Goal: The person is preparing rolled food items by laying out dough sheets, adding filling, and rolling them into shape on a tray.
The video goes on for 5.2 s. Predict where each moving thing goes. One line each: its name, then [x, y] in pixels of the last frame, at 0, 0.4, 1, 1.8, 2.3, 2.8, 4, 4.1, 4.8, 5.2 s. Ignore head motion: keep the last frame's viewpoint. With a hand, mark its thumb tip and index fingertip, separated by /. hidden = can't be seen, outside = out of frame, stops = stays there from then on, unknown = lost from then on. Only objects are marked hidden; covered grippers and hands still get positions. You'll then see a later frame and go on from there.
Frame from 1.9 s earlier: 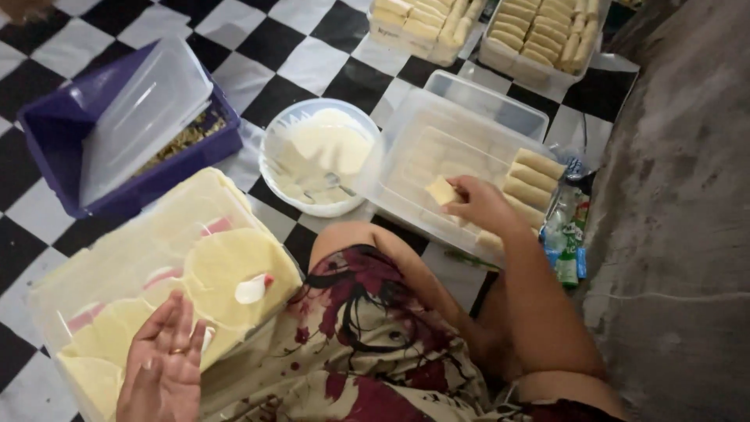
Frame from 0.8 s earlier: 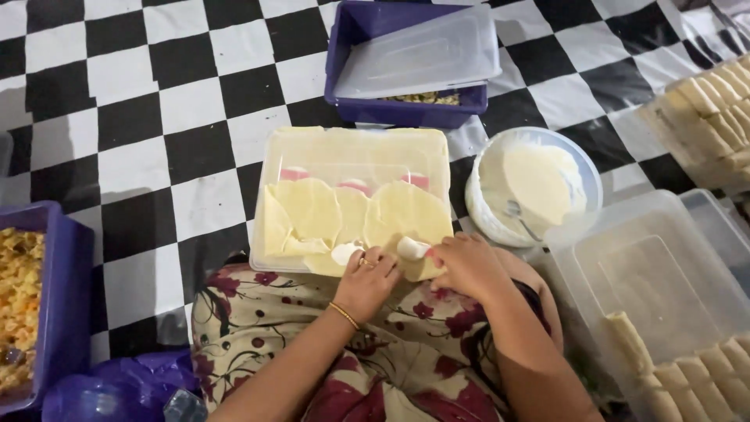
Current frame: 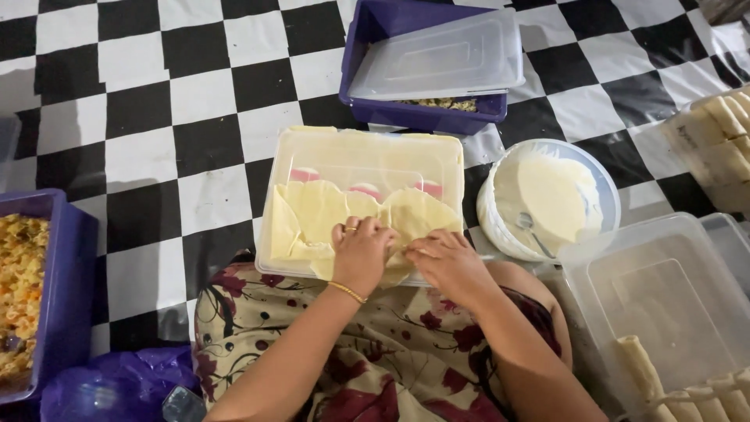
filled dough wrapper: [420, 231] [422, 230] [423, 229] [412, 226] [404, 220] [408, 221] [413, 220] [413, 218] [408, 196] [414, 198]
left hand: [394, 240]/[390, 240] [391, 256]/[389, 257] [412, 266]/[417, 259] [416, 275]/[426, 255] [418, 293]/[418, 264] [417, 290]/[418, 260] [407, 246]/[401, 234] [408, 248]/[403, 232] [405, 222]/[400, 211] [395, 205]/[394, 196]
right hand: [417, 264]/[411, 259] [470, 239]/[467, 228] [462, 256]/[467, 251] [435, 260]/[435, 257] [402, 234]/[405, 227] [423, 213]/[419, 211] [430, 231]/[430, 235] [431, 246]/[427, 232] [431, 229]/[421, 212] [434, 210]/[429, 200]

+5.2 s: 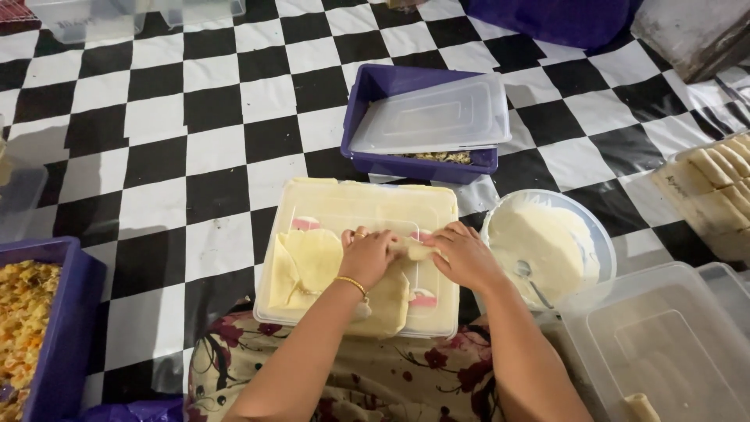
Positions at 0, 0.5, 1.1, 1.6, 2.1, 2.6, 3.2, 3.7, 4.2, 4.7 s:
filled dough wrapper: [414, 249] [417, 239] [413, 285] [469, 285] [675, 400] [670, 413] hidden hidden hidden hidden
filled dough wrapper: [306, 267] [306, 267] [306, 267] [306, 267] [306, 267] [306, 267] [336, 272] [339, 270] [333, 269] [325, 266]
left hand: [397, 252]/[396, 243] [403, 253]/[405, 234] [375, 247]/[424, 251] [427, 307]/[455, 276] [278, 255]/[280, 242] [255, 277]/[254, 266] [317, 312]/[321, 302] [340, 324]/[336, 300] [281, 268]/[275, 267] [310, 299]/[307, 278]
right hand: [435, 258]/[430, 247] [436, 252]/[428, 233] [422, 273]/[415, 241] [459, 312]/[470, 272] outside/[700, 408] outside [379, 294]/[385, 292] [374, 290]/[381, 288] [329, 284]/[335, 282] [328, 288]/[325, 275]

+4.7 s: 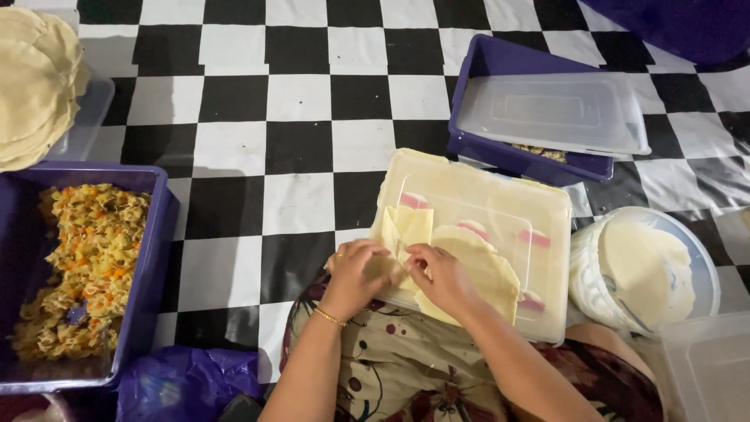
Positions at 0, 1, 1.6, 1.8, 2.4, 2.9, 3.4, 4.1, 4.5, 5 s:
filled dough wrapper: [405, 244] [405, 232] [408, 226] [409, 219] [419, 211] [477, 322] [585, 353] outside outside outside
filled dough wrapper: [471, 275] [471, 275] [471, 275] [471, 275] [471, 275] [471, 275] [471, 275] [471, 275] [471, 275] [445, 287]
left hand: [392, 276]/[390, 253] [395, 243]/[392, 233] [393, 245]/[398, 227] [396, 225]/[395, 214] [405, 222]/[410, 198] [409, 278]/[483, 272] [496, 335]/[564, 316] [339, 234]/[344, 230] [375, 280]/[376, 265] [401, 319]/[405, 311]
right hand: [411, 267]/[408, 253] [421, 257]/[420, 245] [417, 252]/[414, 233] [427, 236]/[423, 225] [433, 217]/[432, 195] [456, 385]/[476, 295] [558, 367]/[575, 323] outside outside [460, 335]/[464, 332]

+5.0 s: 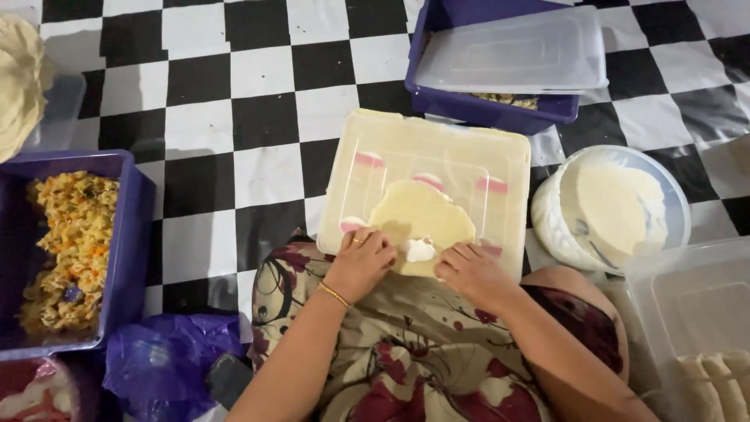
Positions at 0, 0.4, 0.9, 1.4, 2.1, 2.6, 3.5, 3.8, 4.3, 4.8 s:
filled dough wrapper: [421, 227] [426, 221] [433, 217] [439, 221] [428, 220] [426, 218] [427, 202] [428, 202] [430, 184] [435, 179]
left hand: [387, 266]/[389, 257] [394, 238]/[388, 239] [382, 251]/[387, 245] [418, 273]/[425, 251] [407, 239]/[404, 230] [417, 260]/[415, 242] [415, 207]/[418, 194] [419, 224]/[416, 206] [414, 181]/[415, 174] [419, 198]/[423, 171]
right hand: [443, 276]/[445, 272] [448, 254]/[443, 242] [408, 260]/[406, 239] [480, 258]/[479, 258] [442, 251]/[438, 253] [431, 259]/[432, 243] [446, 205]/[437, 203] [437, 228]/[435, 208] [448, 182]/[443, 180] [442, 188]/[444, 164]

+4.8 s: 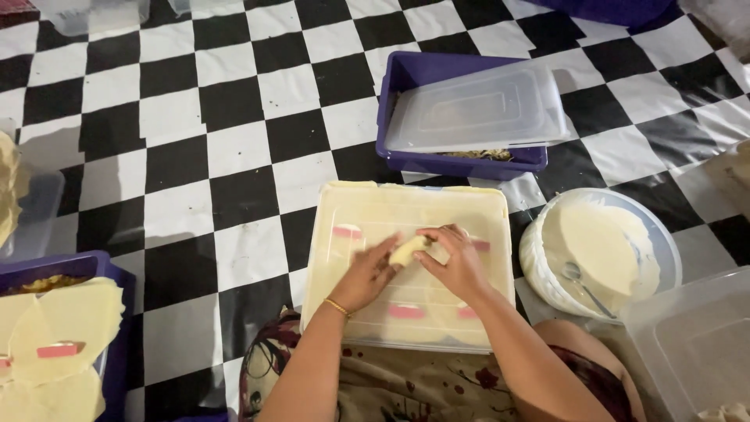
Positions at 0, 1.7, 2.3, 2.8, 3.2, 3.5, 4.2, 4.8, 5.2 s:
filled dough wrapper: [409, 250] outside stops
clear plastic lid: [410, 266] [410, 235] [542, 113] [484, 108] stops
metal spoon: [584, 285] [584, 285] [592, 279] [599, 274] [589, 263] [574, 277] [557, 236] [591, 289] [573, 278]
left hand: [397, 268]/[398, 239] [307, 278]/[308, 279] [313, 219]/[306, 210] [309, 220]/[305, 224] [323, 231]/[327, 257] [328, 230]/[335, 260] [323, 228]/[319, 242] stops
right hand: [417, 258]/[416, 234] [655, 346]/[628, 310] [621, 154]/[623, 149] [607, 288]/[626, 293] [602, 273]/[600, 272] [593, 292]/[585, 288] [571, 270]/[567, 259] [620, 291]/[626, 305] [595, 299]/[588, 292]

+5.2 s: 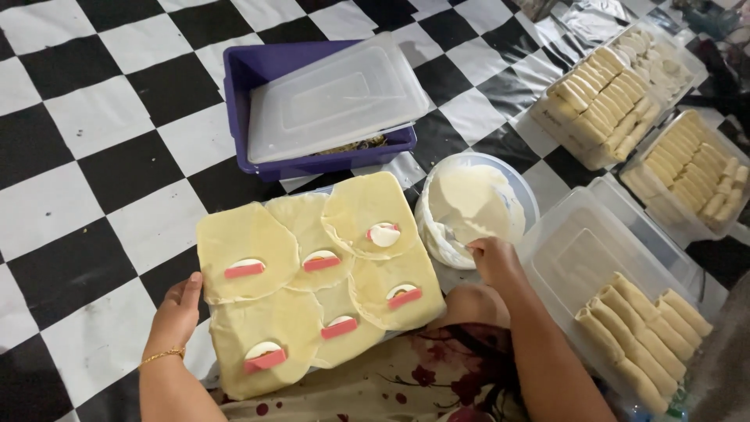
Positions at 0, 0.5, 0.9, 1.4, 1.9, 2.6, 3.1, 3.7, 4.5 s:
metal spoon: [457, 240] [430, 286] [483, 225] [461, 241] [368, 241] [480, 220] [454, 231] [421, 273] [464, 241]
left hand: [195, 276]/[198, 288] [191, 271]/[188, 287] [196, 267]/[190, 286] [195, 268]/[197, 284] [201, 268]/[203, 279] [197, 270]/[200, 283] [197, 270]/[201, 285] [193, 270]/[199, 281] [206, 265]/[202, 280]
right hand: [478, 253]/[471, 248] [467, 294]/[462, 287] [498, 243]/[498, 247] [480, 252]/[475, 250] [400, 257]/[392, 252] [493, 227]/[495, 230] [467, 238]/[461, 236] [455, 293]/[446, 283] [478, 239]/[474, 241]

